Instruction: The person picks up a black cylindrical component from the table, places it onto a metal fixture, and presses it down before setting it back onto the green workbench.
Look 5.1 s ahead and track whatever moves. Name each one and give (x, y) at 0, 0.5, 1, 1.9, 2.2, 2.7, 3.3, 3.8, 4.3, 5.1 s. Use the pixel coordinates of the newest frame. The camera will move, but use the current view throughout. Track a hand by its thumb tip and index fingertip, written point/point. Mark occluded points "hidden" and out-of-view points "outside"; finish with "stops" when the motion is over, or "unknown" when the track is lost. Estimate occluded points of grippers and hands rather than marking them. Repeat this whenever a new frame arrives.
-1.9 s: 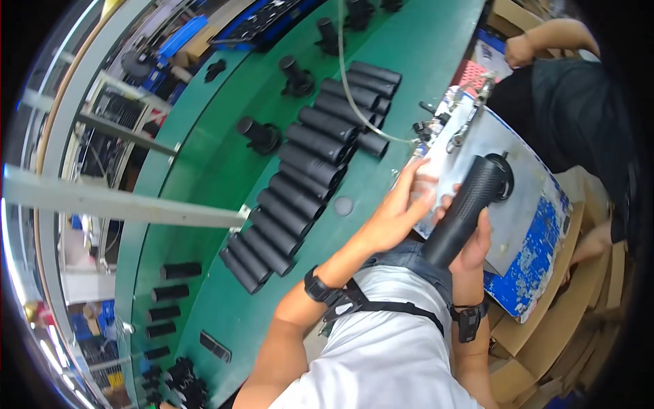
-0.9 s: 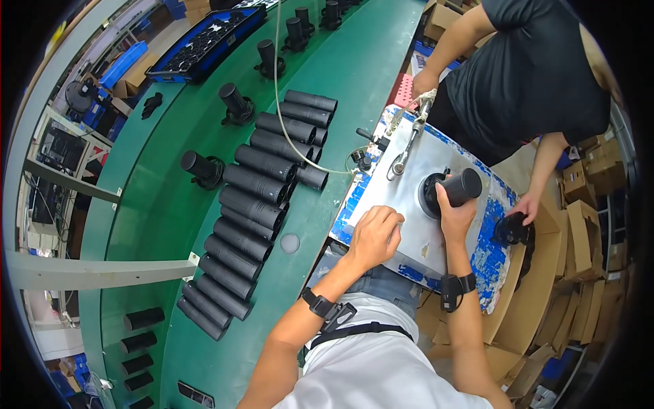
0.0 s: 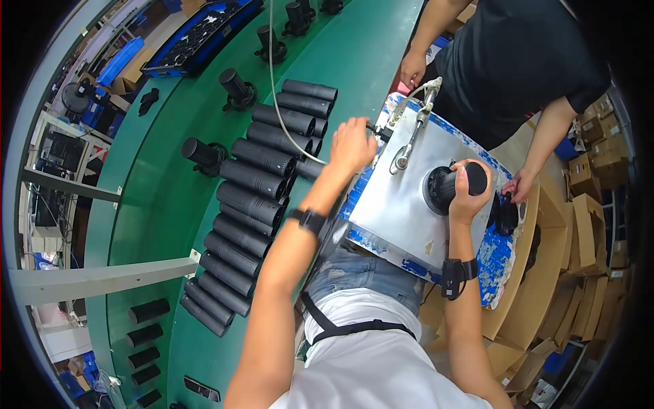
black cylindrical tube: (461, 183) (460, 189) (347, 284) (162, 202) stops
black cylindrical tube: (149, 310) (149, 310) (149, 310) (149, 310) (149, 310) (149, 310) (149, 310) (149, 310) (153, 285) (419, 265)
left hand: (370, 138)/(366, 121) (362, 131)/(355, 127) (400, 248)/(396, 180) (209, 193)/(189, 184) (369, 221)/(367, 209) (386, 225)/(389, 221) (378, 227)/(382, 222) (172, 273)/(175, 270) (147, 277)/(131, 283) (398, 218)/(401, 174)
right hand: (459, 168)/(469, 162) (454, 164)/(462, 159) (414, 247)/(404, 172) (429, 231)/(429, 229) (424, 234)/(425, 229) (425, 236)/(426, 231) (421, 233)/(421, 228) (433, 224)/(433, 219) (431, 227)/(430, 223) (454, 235)/(413, 199)

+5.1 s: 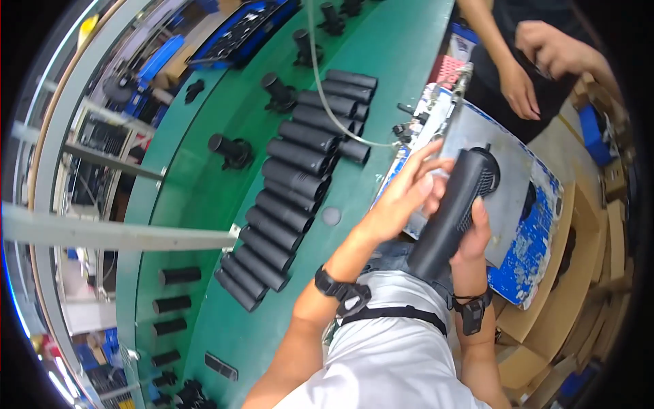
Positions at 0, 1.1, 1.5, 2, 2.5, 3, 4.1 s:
black cylindrical tube: (453, 215) (506, 160) (494, 161) (494, 162) (495, 167) (487, 161) (210, 179)
left hand: (432, 179)/(436, 144) (437, 206)/(440, 204) (435, 209)/(439, 205) (436, 211)/(439, 207) (414, 101)/(411, 93) (405, 108)/(395, 108) (218, 171)/(194, 177)
right hand: (487, 199)/(447, 167) (500, 155)/(512, 142) (491, 165)/(493, 139) (481, 155)/(489, 143) (485, 162)/(485, 151) (478, 155)/(482, 145) (462, 225)/(462, 219)

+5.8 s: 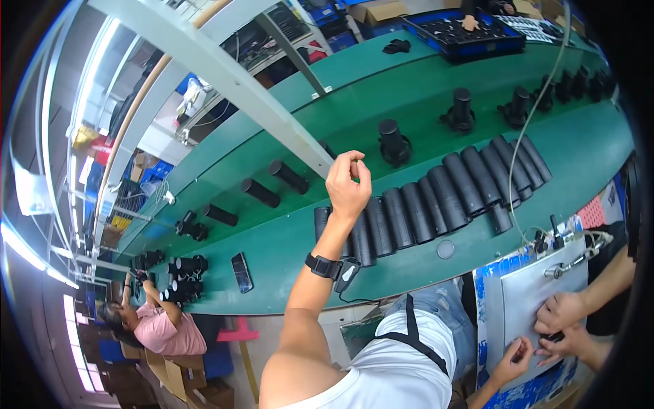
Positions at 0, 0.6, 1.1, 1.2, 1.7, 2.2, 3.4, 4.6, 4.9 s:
black cylindrical tube: (329, 152) (319, 152) (448, 307) (475, 331) (543, 348) (574, 325) (568, 317) (558, 320) (393, 112)
left hand: (362, 165)/(362, 157) (341, 150)/(336, 145) (431, 291)/(469, 282) (465, 311)/(504, 314) (509, 340)/(520, 337) (520, 312)/(524, 311) (520, 314)/(524, 314) (539, 325)/(575, 281) (409, 115)/(383, 101)
right hand: (520, 341)/(522, 337) (522, 333)/(526, 330) (510, 316)/(507, 288) (515, 308)/(493, 278) (553, 374)/(571, 336) (569, 322)/(587, 316) (564, 313)/(578, 308) (550, 342)/(588, 287) (533, 333)/(543, 321)

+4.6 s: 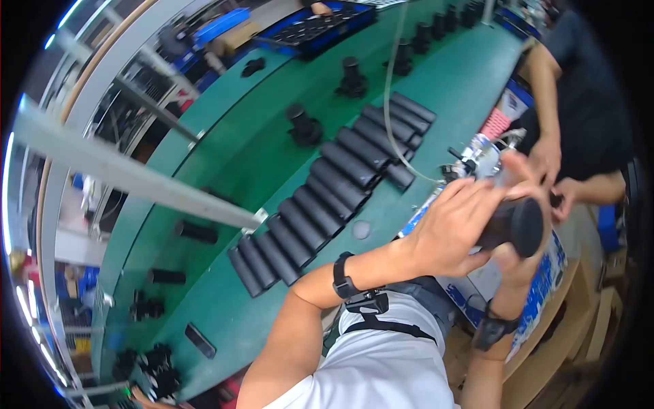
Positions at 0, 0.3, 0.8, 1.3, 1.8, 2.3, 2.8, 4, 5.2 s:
black cylindrical tube: (501, 227) (260, 130) (323, 106) stops
black cylindrical tube: (215, 194) (215, 194) (215, 194) (215, 194) (215, 194) (215, 194) (248, 180) (539, 225) (522, 215)
left hand: (486, 242)/(498, 185) (275, 126)/(249, 124) (321, 142)/(309, 127) (449, 225)/(453, 221) (442, 224)/(450, 222) (391, 186)/(397, 180) (250, 167)/(236, 170) (473, 234)/(475, 226) (472, 244)/(476, 241)
right hand: (502, 250)/(514, 181) (492, 252)/(495, 237) (490, 266)/(491, 263) (483, 266)/(486, 262) (483, 267)/(486, 263) (487, 265)/(489, 263) (488, 262)/(489, 260) (554, 225)/(565, 217) (525, 212)/(534, 198)

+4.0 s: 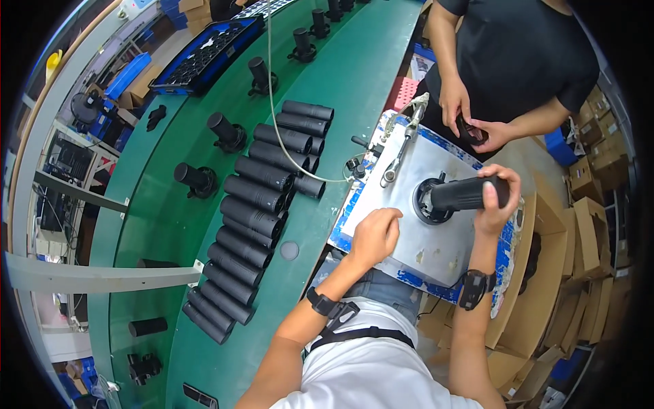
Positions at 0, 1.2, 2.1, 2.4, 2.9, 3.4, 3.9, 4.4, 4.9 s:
black cylindrical tube: (468, 194) (450, 189) (449, 198) (449, 195) (449, 193) (454, 194) (389, 228) (188, 200) (196, 179)
black cylindrical tube: (156, 264) (156, 264) (156, 264) (156, 264) (156, 264) (156, 264) (156, 264) (156, 264) (172, 231)
left hand: (400, 222)/(400, 214) (403, 232)/(405, 228) (380, 167)/(383, 162) (372, 131)/(371, 128) (360, 146)/(360, 140) (367, 151)/(361, 146) (398, 264)/(381, 198) (192, 190)/(173, 196) (173, 207)/(160, 212)
right hand: (487, 187)/(499, 173) (450, 182)/(457, 163) (445, 191)/(456, 176) (443, 193)/(449, 174) (444, 183)/(456, 170) (452, 187)/(461, 173) (394, 266)/(389, 192) (431, 241)/(429, 238) (429, 237)/(428, 234)

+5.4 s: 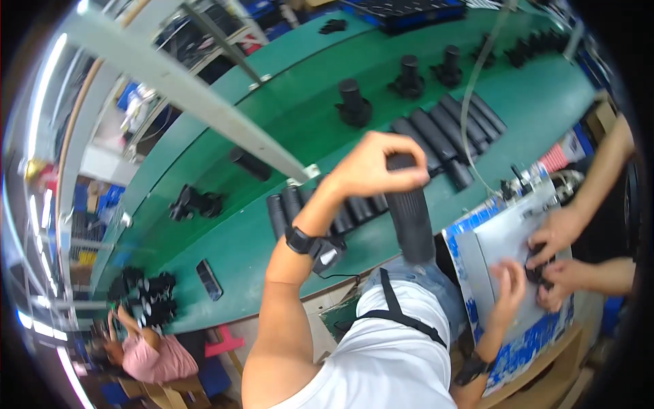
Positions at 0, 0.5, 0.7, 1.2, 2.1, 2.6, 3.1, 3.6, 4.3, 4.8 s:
black cylindrical tube: (410, 210) (517, 275) (505, 298) (511, 309) (561, 288) (554, 261) (550, 267) (550, 266) (551, 263) (605, 294)
left hand: (420, 179)/(418, 169) (500, 260)/(503, 263) (488, 304)/(498, 291) (495, 309)/(508, 292) (510, 284)/(517, 278) (509, 282)/(514, 280) (510, 282)/(514, 280) (511, 281)/(515, 279) (513, 179)/(510, 172) (557, 182)/(559, 156)
right hand: (505, 271)/(505, 261) (542, 283)/(534, 249) (530, 312)/(531, 273) (541, 333)/(546, 300) (574, 297)/(589, 283) (557, 249)/(568, 250) stops

